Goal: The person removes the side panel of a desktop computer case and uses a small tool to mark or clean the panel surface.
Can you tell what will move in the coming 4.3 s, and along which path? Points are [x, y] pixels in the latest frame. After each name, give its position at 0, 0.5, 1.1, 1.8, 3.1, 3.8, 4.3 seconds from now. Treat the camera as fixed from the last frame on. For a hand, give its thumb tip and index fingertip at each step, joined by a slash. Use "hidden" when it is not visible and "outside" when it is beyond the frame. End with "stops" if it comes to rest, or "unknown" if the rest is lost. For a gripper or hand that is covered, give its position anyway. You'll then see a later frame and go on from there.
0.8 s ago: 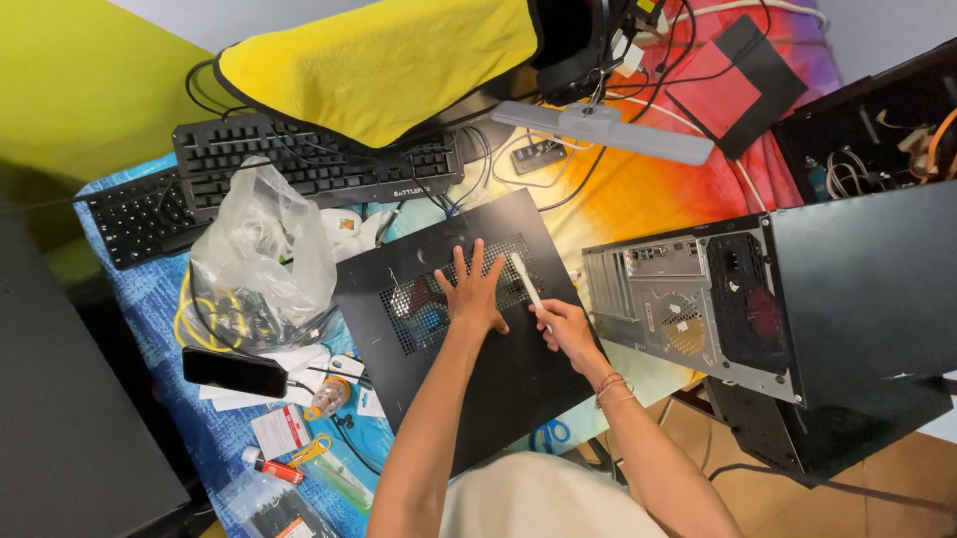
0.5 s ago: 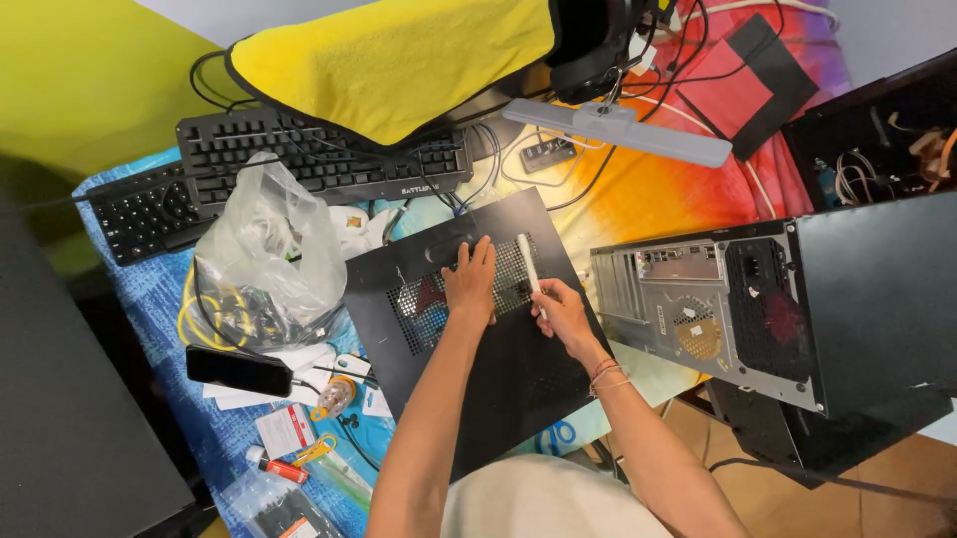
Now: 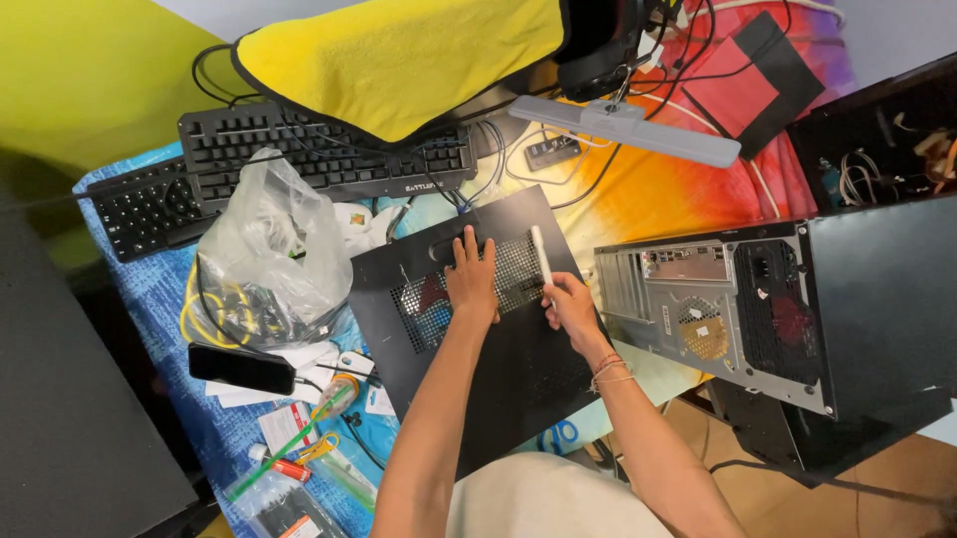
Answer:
white toothbrush: [546, 269] [511, 303] [418, 375] [424, 428] [379, 475] stops
green toothbrush: [284, 447] [284, 447] [284, 447] outside outside outside outside
left hand: [487, 315]/[489, 243] [491, 317]/[484, 265] [379, 425]/[377, 410] [392, 477]/[384, 462] outside/[436, 508] outside/[487, 491] [515, 532]/[496, 487]
right hand: [547, 287]/[545, 280] [516, 321]/[515, 315] [433, 399]/[430, 388] [443, 449]/[439, 439] [410, 456]/[395, 443] [462, 427]/[435, 428] [472, 447]/[445, 427]

